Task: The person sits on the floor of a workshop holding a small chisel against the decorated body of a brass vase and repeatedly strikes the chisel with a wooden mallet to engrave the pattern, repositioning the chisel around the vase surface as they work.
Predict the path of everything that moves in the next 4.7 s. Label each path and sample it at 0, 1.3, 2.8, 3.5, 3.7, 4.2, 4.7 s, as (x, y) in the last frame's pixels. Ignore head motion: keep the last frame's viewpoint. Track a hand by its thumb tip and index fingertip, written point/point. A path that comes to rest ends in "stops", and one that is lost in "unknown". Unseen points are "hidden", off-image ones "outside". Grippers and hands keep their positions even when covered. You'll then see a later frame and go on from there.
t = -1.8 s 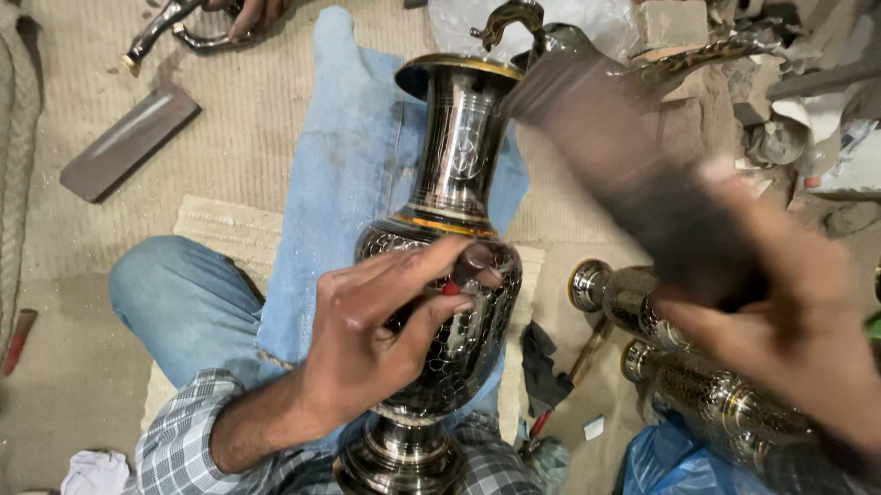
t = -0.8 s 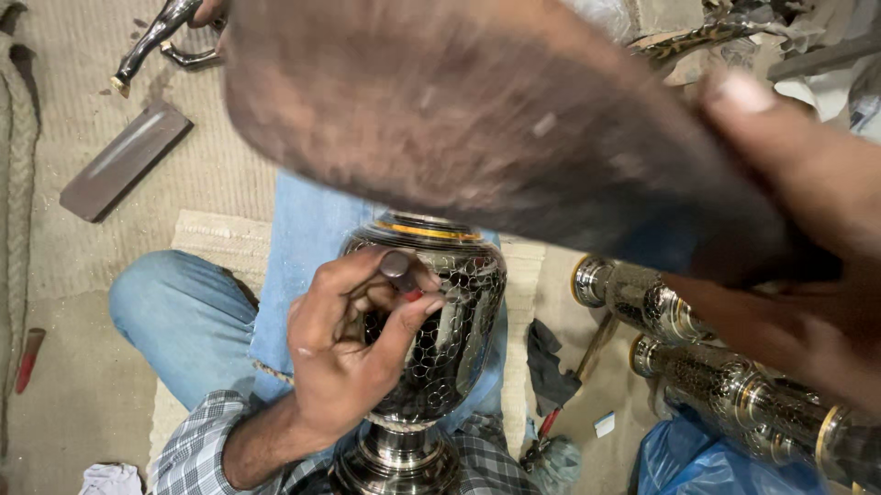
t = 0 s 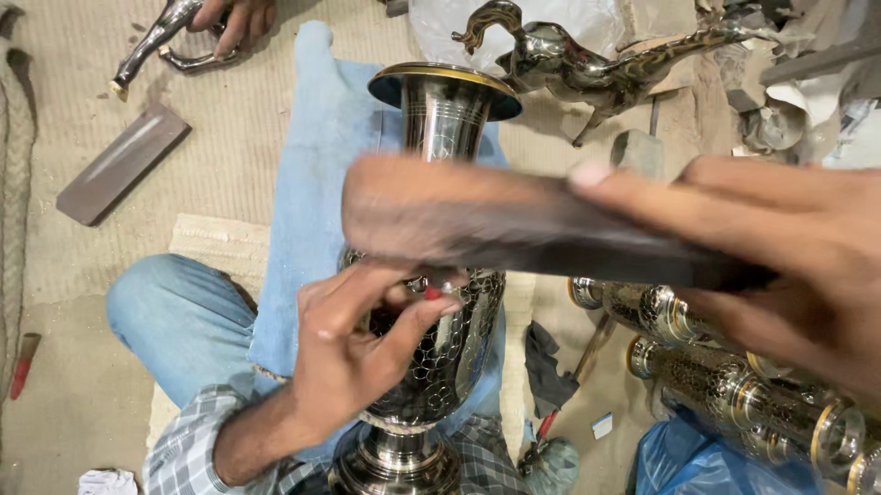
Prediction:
small red chisel with dark head: (431, 289) (519, 326) hidden (509, 304) (525, 327) (522, 349) (528, 302)
dark wooden mallet: (551, 231) (712, 407) (520, 261) (729, 290) (703, 319) (696, 410) (618, 359)
left hand: (446, 304)/(431, 270) (478, 335)/(551, 307) (411, 299)/(367, 266) (460, 319)/(522, 285) (467, 327)/(540, 302) (464, 334)/(563, 345) (493, 317)/(566, 290)
right hand: (694, 296)/(605, 177) (612, 377)/(650, 379) (659, 292)/(583, 202) (628, 357)/(675, 307) (604, 368)/(642, 330) (586, 392)/(612, 387) (560, 385)/(597, 363)

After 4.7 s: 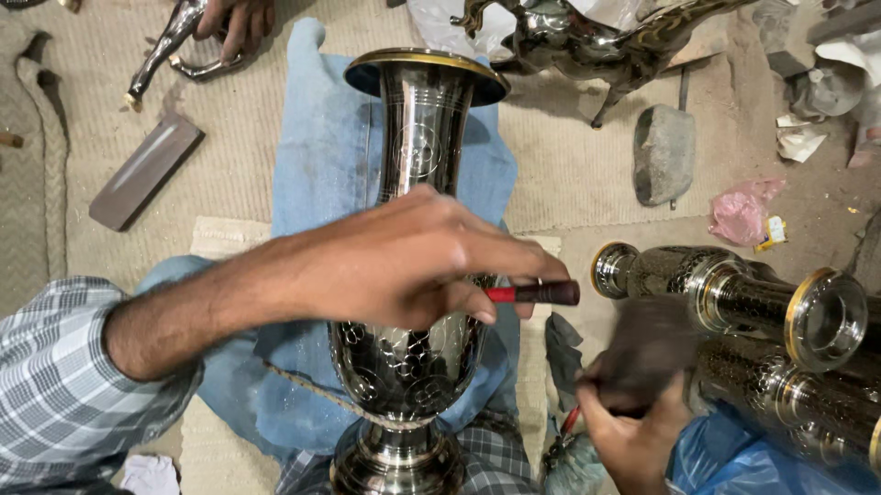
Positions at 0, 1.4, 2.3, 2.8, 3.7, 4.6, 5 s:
small red chisel with dark head: (530, 293) (534, 335) (533, 338) (541, 295) (526, 356) (524, 365) (494, 260)
dark wooden mallet: (644, 351) (750, 401) (723, 410) (638, 353) (600, 380) (614, 400) (666, 398)
left hand: (495, 310)/(569, 280) (501, 340)/(575, 321) (466, 327)/(583, 325) (493, 309)/(579, 271) (471, 350)/(567, 356) (477, 364)/(563, 360) (473, 279)/(528, 250)
right hand: (582, 379)/(621, 355) (616, 372)/(661, 355) (604, 370)/(645, 372) (566, 368)/(616, 350) (569, 389)/(595, 389) (584, 387)/(620, 383) (556, 388)/(606, 367)

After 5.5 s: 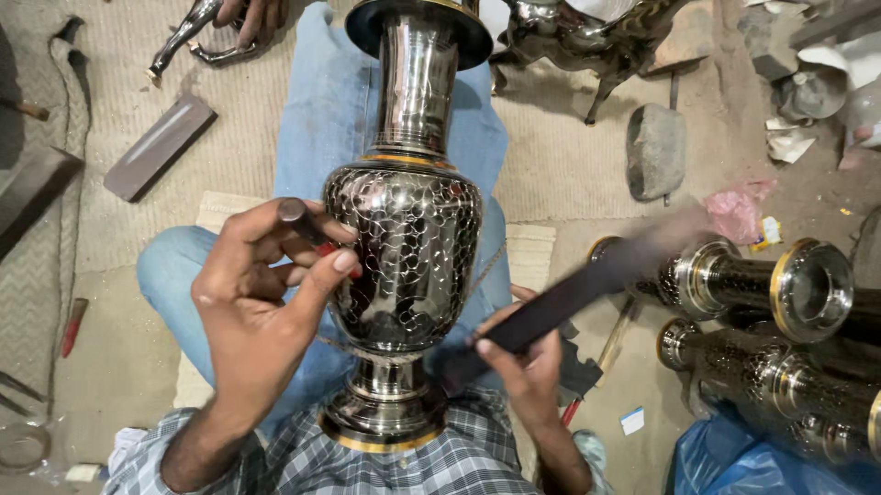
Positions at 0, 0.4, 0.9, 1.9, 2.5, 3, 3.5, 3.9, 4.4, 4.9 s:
small red chisel with dark head: (311, 234) (360, 210) (378, 233) (406, 224) (442, 225) (476, 216) (507, 240) (518, 270) (517, 318) (438, 212)
dark wooden mallet: (575, 292) (628, 252) (643, 157) (531, 135) (711, 78) (593, 180) (610, 246) (605, 296) (618, 379) (606, 270)
left hand: (340, 257)/(303, 207) (395, 229)/(345, 186) (411, 239)/(351, 212) (421, 243)/(381, 207) (446, 247)/(433, 200) (460, 249)/(465, 201) (462, 262)/(516, 210) (439, 269)/(535, 245) (472, 316)/(548, 310) (447, 229)/(443, 167)
right hand: (486, 346)/(512, 290) (545, 344)/(576, 298) (597, 274)/(632, 205) (635, 204)/(580, 104) (645, 189)/(648, 82) (640, 269)/(635, 162) (588, 305)/(614, 256) (555, 341)/(579, 310) (543, 353)/(558, 350) (570, 305)/(614, 267)

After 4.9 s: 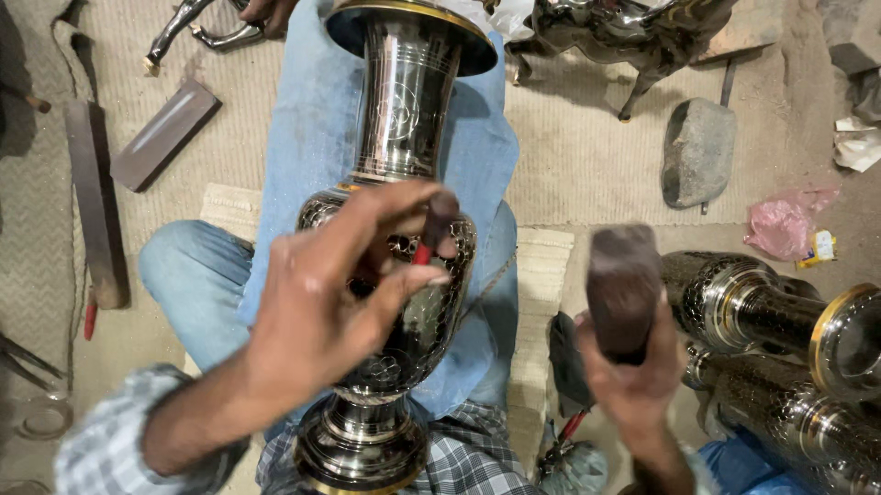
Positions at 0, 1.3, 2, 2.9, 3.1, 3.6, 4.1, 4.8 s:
small red chisel with dark head: (432, 234) (401, 257) (404, 272) (424, 246) (425, 252) (409, 264) (413, 260) (486, 282)
dark wooden mallet: (624, 289) (534, 174) (545, 233) (738, 162) (792, 164) (711, 169) (558, 190) (580, 265)
left hand: (443, 251)/(439, 186) (407, 277)/(378, 238) (413, 271)/(378, 240) (431, 273)/(419, 210) (434, 274)/(426, 216) (415, 279)/(403, 235) (427, 278)/(403, 230) (439, 286)/(492, 258)
right hand: (581, 320)/(633, 288) (640, 267)/(597, 147) (676, 290)/(631, 173) (674, 273)/(716, 163) (668, 267)/(696, 211) (656, 287)/(682, 144) (659, 282)/(646, 170) (597, 336)/(635, 264)

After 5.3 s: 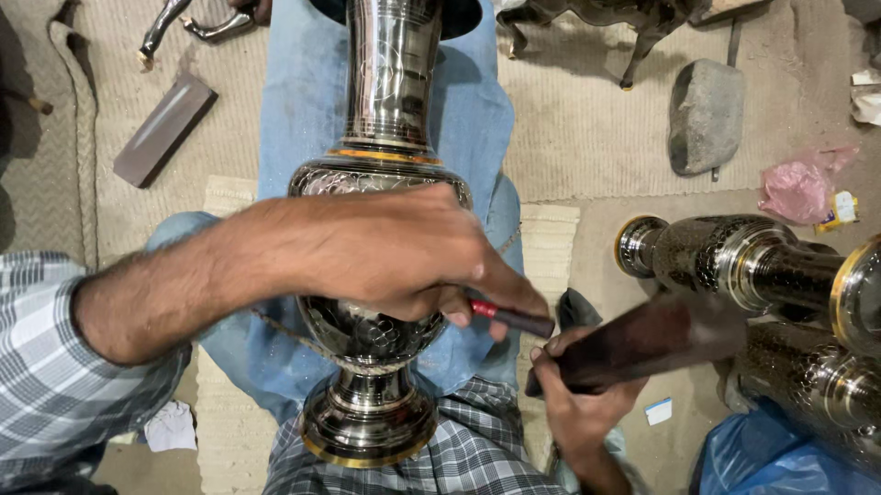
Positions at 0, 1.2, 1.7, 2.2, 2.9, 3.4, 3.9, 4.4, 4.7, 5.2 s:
small red chisel with dark head: (509, 318) hidden hidden hidden (372, 236) (370, 235) (398, 246) (458, 241) (482, 258) (496, 278)
dark wooden mallet: (640, 344) (622, 441) (624, 420) (615, 394) (670, 191) (513, 177) (539, 203) (604, 209) (615, 261) (591, 294)
left hand: (457, 303)/(550, 311) outside unknown
right hand: (544, 357)/(593, 334) (479, 345)/(517, 340) (482, 336)/(515, 334) (461, 339)/(516, 303) (578, 293)/(631, 241) (607, 261)/(648, 143) (634, 264)/(600, 139) (620, 302)/(642, 194) (601, 321)/(659, 249) (564, 344)/(587, 316)

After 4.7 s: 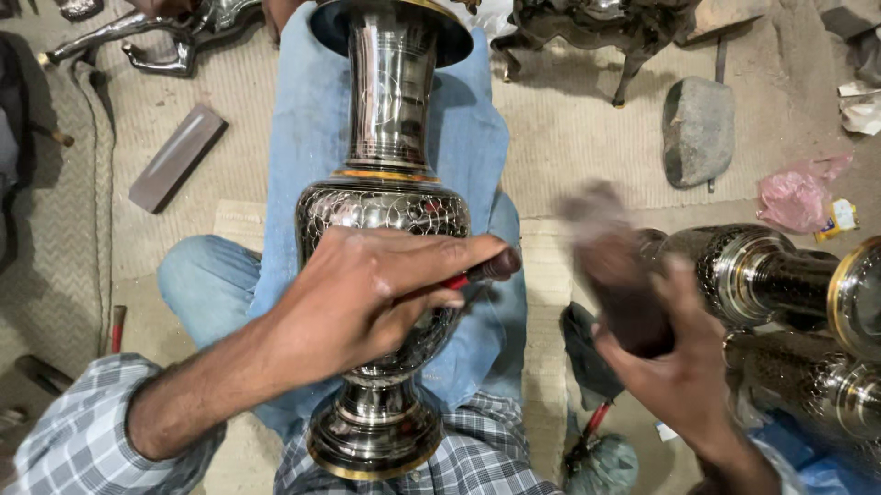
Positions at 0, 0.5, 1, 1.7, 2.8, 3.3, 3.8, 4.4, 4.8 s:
small red chisel with dark head: (482, 271) (497, 290) (494, 353) (460, 253) (407, 250) (393, 256) (461, 262) (500, 296) (504, 331)
dark wooden mallet: (615, 272) (594, 307) (617, 393) (613, 279) (550, 204) (548, 194) (724, 189) (730, 316) (654, 363)
left hand: (431, 287)/(495, 242) (466, 312)/(519, 276) (447, 352)/(531, 344) (441, 288)/(470, 221) (418, 267)/(396, 210) (414, 276)/(375, 229) (440, 286)/(462, 229) (463, 318)/(518, 276) (459, 339)/(540, 318)
right hand: (604, 332)/(657, 259) (570, 358)/(591, 329) (548, 379)/(598, 367) (603, 317)/(680, 278) (647, 281)/(602, 164) (658, 277)/(602, 171) (653, 319)/(701, 202) (599, 358)/(649, 322) (564, 375)/(609, 352)

